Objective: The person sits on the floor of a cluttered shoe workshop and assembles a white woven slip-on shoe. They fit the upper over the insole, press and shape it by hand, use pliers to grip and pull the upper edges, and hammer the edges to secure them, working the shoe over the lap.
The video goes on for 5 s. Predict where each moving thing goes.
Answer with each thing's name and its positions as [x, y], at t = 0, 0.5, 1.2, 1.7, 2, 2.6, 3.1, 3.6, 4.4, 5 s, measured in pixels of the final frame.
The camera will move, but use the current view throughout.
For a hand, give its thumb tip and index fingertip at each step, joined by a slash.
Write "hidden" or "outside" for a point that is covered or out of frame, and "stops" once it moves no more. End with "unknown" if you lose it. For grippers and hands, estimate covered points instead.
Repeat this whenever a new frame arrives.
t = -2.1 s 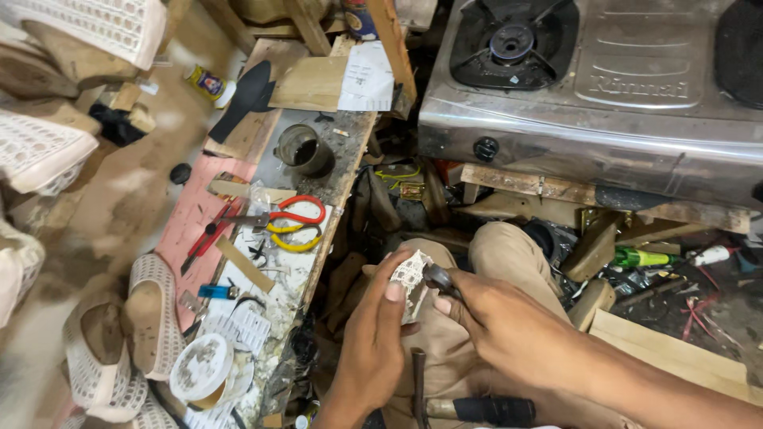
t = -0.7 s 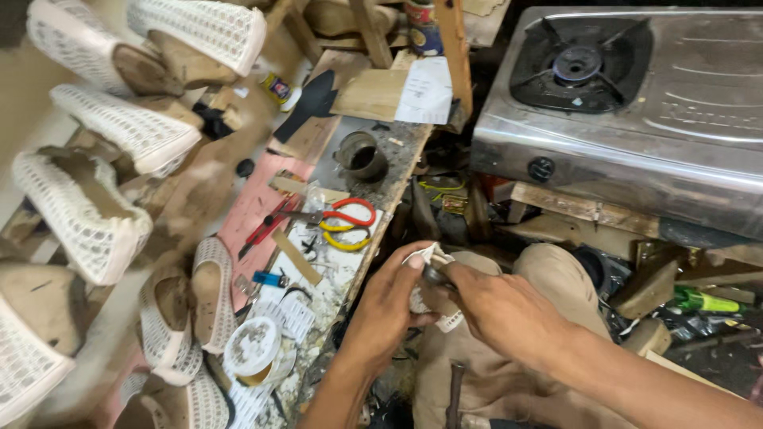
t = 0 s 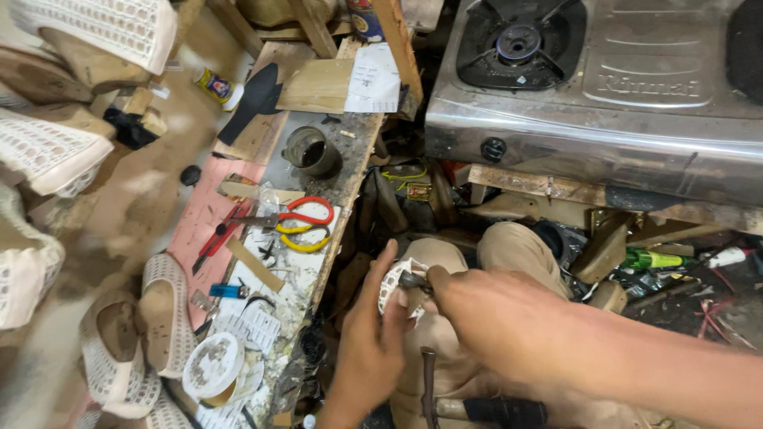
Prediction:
white woven slip-on shoe on a last: [403, 292] [399, 296] [401, 298] [393, 301] [410, 299] [421, 300] [412, 298] [406, 284] [413, 252] [415, 241]
dark metal pliers: [416, 282] [418, 286] [413, 299] [402, 307] [414, 306] [434, 321] [422, 310] [382, 336] [409, 306] [418, 293]
left hand: [398, 293]/[392, 250] [394, 288]/[390, 262] [394, 298]/[393, 266] [387, 298]/[398, 279] [400, 308]/[398, 268] [420, 329]/[418, 285] [409, 301]/[408, 283] [370, 315]/[373, 300] [393, 291]/[397, 276] [400, 284]/[395, 259]
right hand: [465, 345]/[453, 293] [445, 342]/[437, 298] [458, 349]/[437, 299] [443, 333]/[422, 293] [451, 340]/[441, 311] [449, 350]/[466, 359] [454, 334]/[443, 311] [439, 358]/[422, 333] [413, 315]/[410, 299] [418, 301]/[417, 290]

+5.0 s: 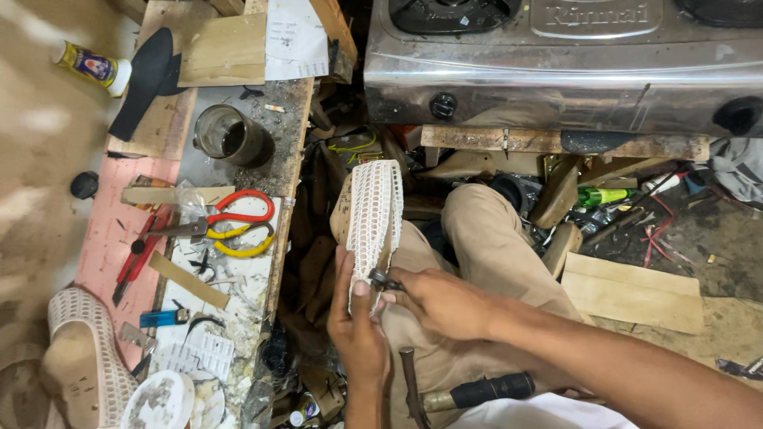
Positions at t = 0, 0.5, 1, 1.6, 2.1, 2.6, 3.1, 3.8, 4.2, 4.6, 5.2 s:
white woven slip-on shoe on a last: [372, 229] [372, 224] [366, 232] [362, 232] [400, 242] [415, 257] [527, 242] [522, 247] [523, 256] [519, 268] [504, 266]
dark metal pliers: [385, 282] [393, 283] [389, 282] [381, 284] [205, 246] [216, 253] stops
cobbler's hammer with black grip: [459, 396] [459, 396] [459, 396] [459, 396] [459, 396] [459, 396] hidden hidden hidden outside [575, 219]
left hand: [362, 283]/[352, 254] [372, 283]/[355, 255] [352, 281]/[340, 256] [343, 280]/[335, 258] [382, 305]/[368, 293] [421, 236]/[380, 199] [562, 210]/[532, 153] [507, 167]/[524, 167] [516, 172]/[532, 191] [506, 192]/[504, 198] [480, 194]/[483, 199]
right hand: [385, 300]/[383, 285] [392, 310]/[397, 319] [405, 309]/[400, 310] [388, 315]/[377, 288] [234, 261]/[216, 236] [433, 204]/[394, 201] [558, 185]/[524, 184] [535, 197]/[521, 185] [486, 404]/[471, 390] [738, 286]/[725, 261] [555, 228]/[544, 214]

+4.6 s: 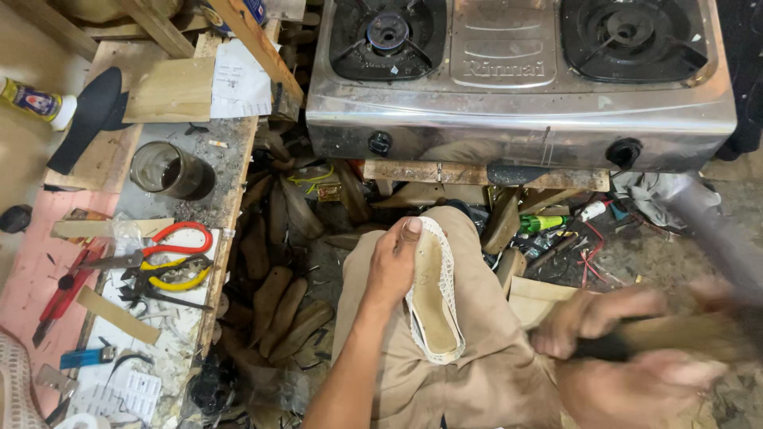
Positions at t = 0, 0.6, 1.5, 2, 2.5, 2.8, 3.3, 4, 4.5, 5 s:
white woven slip-on shoe on a last: [433, 290] [423, 289] [411, 289] [407, 289] [409, 290] [412, 290] [406, 290] [305, 288] [252, 292] [265, 291]
cobbler's hammer with black grip: [662, 337] [463, 244] [485, 295] [465, 289] [440, 296] [444, 266] [437, 280] [409, 309] [358, 328] [343, 312]
left hand: [414, 221]/[422, 226] [396, 223]/[406, 227] [380, 219]/[386, 228] [371, 222]/[375, 224] [381, 223]/[387, 234] [386, 225]/[392, 226] [364, 230]/[395, 235] [235, 244]/[282, 239] [169, 267]/[219, 245] [159, 287]/[267, 236]
right hand: [574, 297]/[569, 277] [456, 253]/[452, 240] [473, 286]/[458, 300] [485, 262]/[466, 289] [441, 292]/[439, 309] [447, 269]/[454, 255] [410, 264]/[402, 233] [414, 322]/[393, 316] [338, 346]/[340, 351] [351, 329]/[361, 333]

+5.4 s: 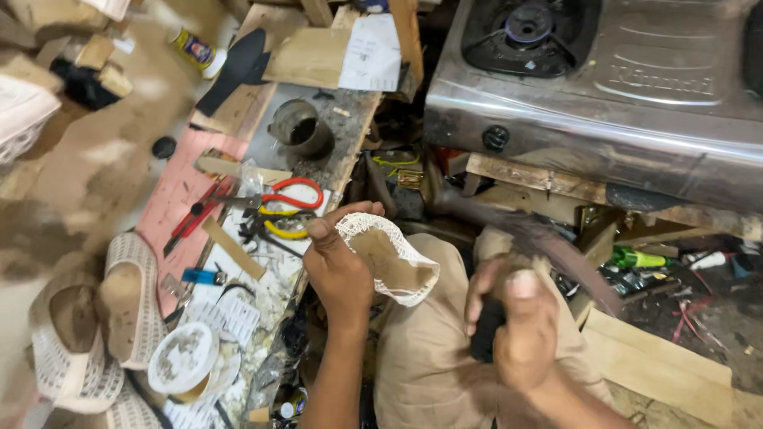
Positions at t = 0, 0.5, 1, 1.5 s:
white woven slip-on shoe on a last: [386, 259] [374, 263] [382, 262] [381, 238]
cobbler's hammer with black grip: [505, 280] [469, 276] [464, 265] [453, 312]
left hand: [310, 224]/[366, 208] [304, 221]/[334, 218] [331, 214]/[367, 215] [300, 179]/[348, 182]
right hand: [488, 280]/[469, 294] [462, 270]/[436, 289] [477, 221]/[456, 267] [452, 317]/[427, 310]

